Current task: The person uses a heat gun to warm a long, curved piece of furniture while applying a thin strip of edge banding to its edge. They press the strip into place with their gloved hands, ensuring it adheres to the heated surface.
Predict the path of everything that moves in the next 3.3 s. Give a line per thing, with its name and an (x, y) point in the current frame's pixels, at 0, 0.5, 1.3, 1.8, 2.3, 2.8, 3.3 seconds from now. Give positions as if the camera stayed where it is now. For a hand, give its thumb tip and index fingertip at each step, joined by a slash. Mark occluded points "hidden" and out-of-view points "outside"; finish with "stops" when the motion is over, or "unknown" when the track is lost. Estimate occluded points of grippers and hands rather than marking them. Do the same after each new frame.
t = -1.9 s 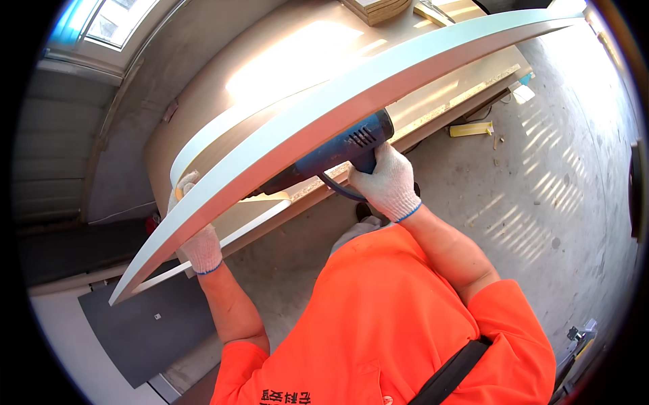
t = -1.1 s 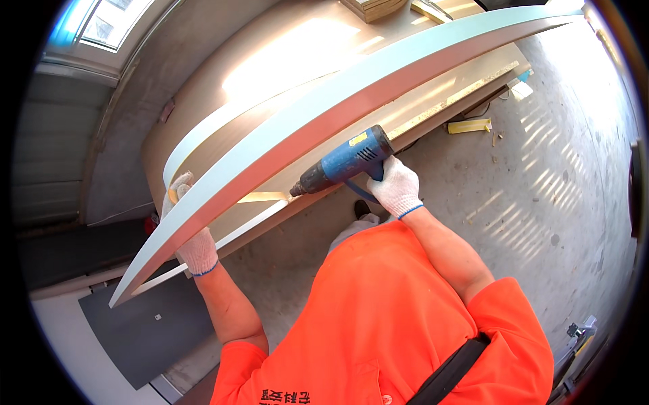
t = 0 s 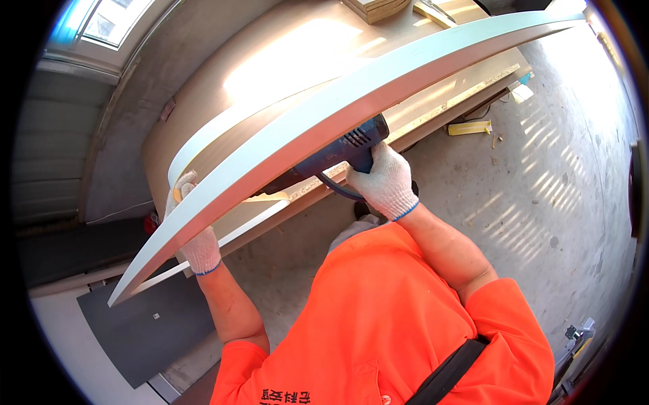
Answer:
blue heat gun: (337, 152) (335, 155) (346, 167) (346, 172) (339, 160) (331, 149) (334, 146)
white edge banding strip: (218, 125) (214, 122) (214, 119) (213, 114) (210, 114) (212, 120) (210, 123)
left hand: (188, 185)/(193, 177) (182, 186)/(185, 177) (181, 181)/(185, 172) (177, 177)/(182, 168) (177, 175)/(181, 167) (181, 179)/(185, 170) (182, 179)/(186, 170)
right hand: (355, 166)/(362, 148) (361, 172)/(368, 153) (368, 185)/(379, 170) (368, 193)/(378, 179) (362, 177)/(372, 163) (352, 165)/(360, 145) (349, 164)/(359, 145)

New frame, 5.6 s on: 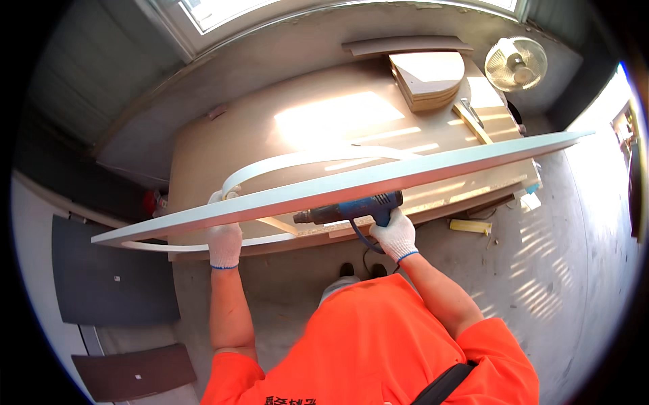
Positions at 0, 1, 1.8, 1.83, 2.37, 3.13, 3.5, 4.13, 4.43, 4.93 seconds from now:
blue heat gun: (355, 209) (346, 222) (339, 223) (339, 222) (340, 222) (343, 219) (338, 219) (335, 222) (340, 221) (340, 221)
white edge banding strip: (274, 163) (269, 169) (269, 177) stops
left hand: (230, 194)/(236, 191) (226, 206)/(227, 200) (226, 217)/(226, 211) (226, 216)/(226, 211) (227, 212)/(225, 208) (219, 214)/(214, 208) (226, 214)/(224, 209) (227, 213)/(225, 206) (225, 214)/(224, 206) (223, 215)/(223, 210)
right hand: (375, 226)/(383, 216) (367, 234)/(375, 224) (361, 230)/(368, 218) (360, 229)/(367, 217) (362, 231)/(369, 221) (363, 231)/(370, 222) (360, 227)/(368, 217) (360, 227)/(369, 214) (362, 231)/(372, 216) (363, 231)/(373, 217)

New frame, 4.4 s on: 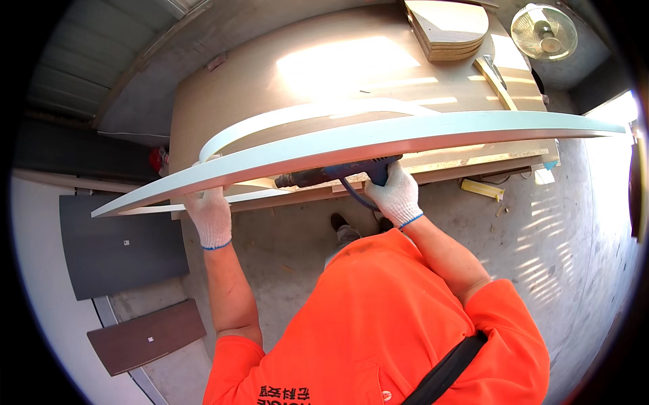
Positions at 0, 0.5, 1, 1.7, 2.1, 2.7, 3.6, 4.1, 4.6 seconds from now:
blue heat gun: (345, 170) (346, 170) (402, 213) (370, 300) (375, 184) (351, 179) (352, 179) (347, 177) (344, 176)
right hand: (369, 182)/(381, 165) (370, 182)/(382, 167) (433, 223)/(444, 198) (429, 260)/(435, 244) (377, 193)/(391, 175) (367, 192)/(376, 179) (369, 195)/(377, 184) (363, 195)/(371, 185) (362, 193)/(369, 185)

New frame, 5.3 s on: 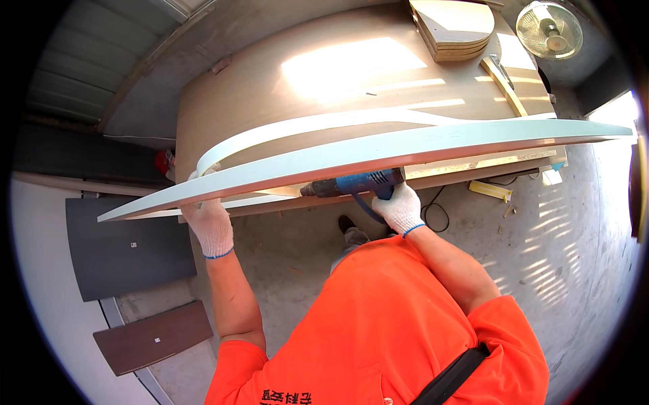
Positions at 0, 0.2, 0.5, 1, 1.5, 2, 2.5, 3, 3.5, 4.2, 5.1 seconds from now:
blue heat gun: (358, 183) (355, 184) (356, 183) (355, 183) (351, 182) (351, 179) (351, 180) (354, 185) (352, 183) (352, 182) (434, 112)
white edge banding strip: (259, 133) (259, 134) (260, 131) (261, 131) (264, 129) (262, 132) (263, 132) (261, 134) (262, 134) (258, 135) (298, 111)
left hand: (213, 177)/(215, 170) (212, 177)/(216, 170) (211, 175)/(215, 169) (211, 176)/(214, 168) (212, 173)/(216, 168) (213, 179)/(216, 168) (214, 180)/(215, 168) (209, 180)/(213, 172) (209, 176)/(213, 172) (201, 172)/(203, 169) (243, 169)/(246, 159)
right hand: (378, 198)/(385, 187) (373, 199)/(378, 189) (375, 196)/(380, 187) (374, 196)/(381, 186) (369, 196)/(376, 188) (366, 192)/(373, 183) (369, 194)/(375, 182) (373, 195)/(381, 183) (373, 196)/(379, 186) (373, 194)/(382, 179) (454, 128)/(462, 122)

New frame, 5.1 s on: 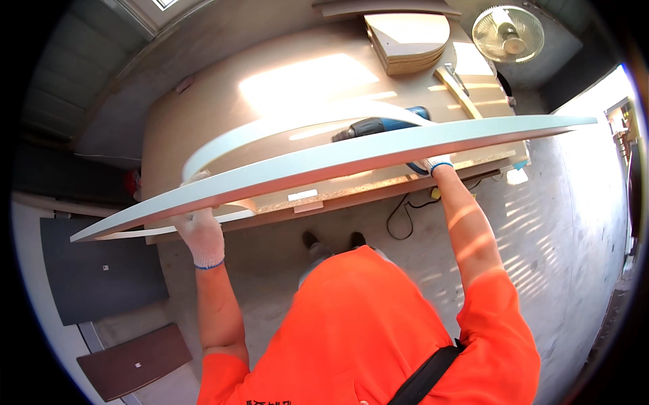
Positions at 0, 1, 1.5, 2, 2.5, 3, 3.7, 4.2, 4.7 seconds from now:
blue heat gun: (385, 125) (429, 109) stops
white edge banding strip: (248, 132) (275, 208) (332, 192) (336, 193) (343, 193) (339, 193) (409, 169) (368, 189) (337, 194)
left hand: (200, 189)/(203, 179) (350, 179)/(339, 162) (267, 223)/(253, 212) (283, 220)/(269, 208) (338, 216)/(327, 198) (322, 215)/(311, 199) (307, 221)/(298, 206) (348, 214)/(342, 191) (326, 203)/(325, 195)
right hand: (405, 138)/(413, 131) (358, 176)/(348, 173) (353, 186)/(354, 189) (357, 189)/(357, 196) (359, 192)/(358, 195) (357, 193)/(359, 191) (355, 202)/(356, 196) (347, 202)/(352, 194) (342, 191)/(347, 195)

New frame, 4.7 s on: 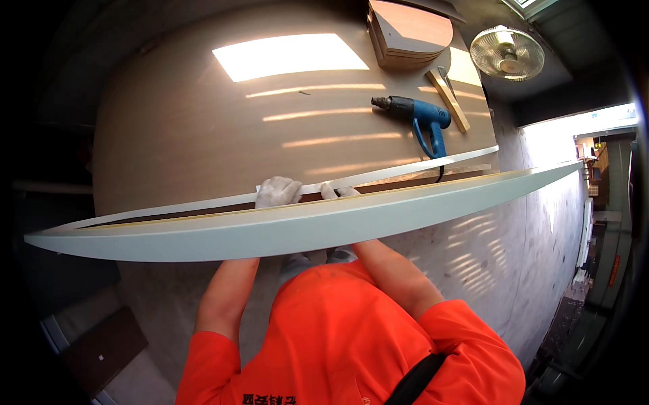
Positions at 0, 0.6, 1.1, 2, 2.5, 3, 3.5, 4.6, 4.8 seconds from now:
white edge banding strip: (312, 188) (323, 185) (340, 189) (361, 175) (301, 186) (257, 195) (316, 179) hidden hidden
wooden block: (448, 100) (448, 100) (444, 91) (311, 167) (248, 169) (358, 168) (261, 169) hidden hidden
left hand: (298, 195)/(298, 186) (311, 206)/(306, 185) (307, 218)/(309, 193) (226, 210)/(218, 192) (205, 208)/(199, 196) (202, 206)/(199, 202) (202, 205)/(195, 203) (329, 162)/(325, 157) (256, 161)/(255, 154)
right hand: (321, 187)/(323, 190) (321, 196)/(326, 189) (445, 112)/(453, 106) (309, 208)/(319, 187) (239, 218)/(248, 194) (339, 191)/(338, 193) (258, 205)/(266, 194) (304, 203)/(320, 176) (240, 209)/(249, 179)

